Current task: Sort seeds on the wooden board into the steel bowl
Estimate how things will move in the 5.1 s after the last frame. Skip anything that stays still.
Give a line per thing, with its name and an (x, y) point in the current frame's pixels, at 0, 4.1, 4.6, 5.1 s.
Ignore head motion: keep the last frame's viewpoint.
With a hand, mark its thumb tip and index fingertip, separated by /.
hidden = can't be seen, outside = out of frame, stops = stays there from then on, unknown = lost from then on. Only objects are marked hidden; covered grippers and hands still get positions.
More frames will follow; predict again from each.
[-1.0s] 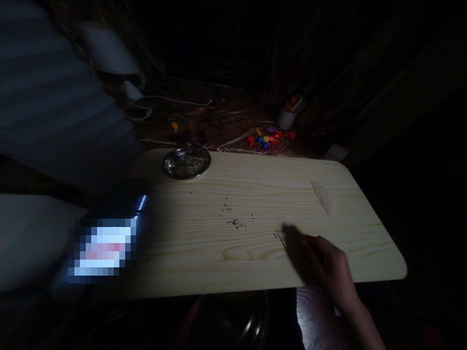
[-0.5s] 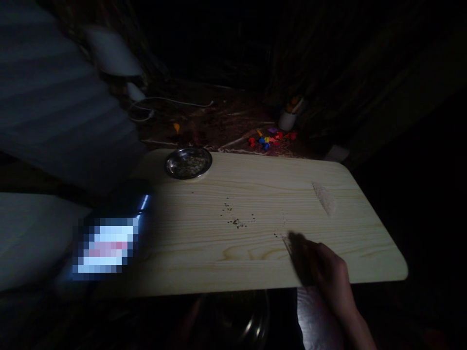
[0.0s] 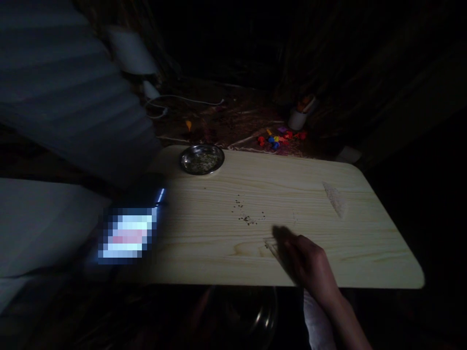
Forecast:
small clear plastic scraper: (274, 249) (271, 215) (265, 245) (237, 263)
right hand: (289, 246)/(282, 245) (281, 211)/(276, 209) (279, 244)/(276, 243) (248, 259)/(242, 258)

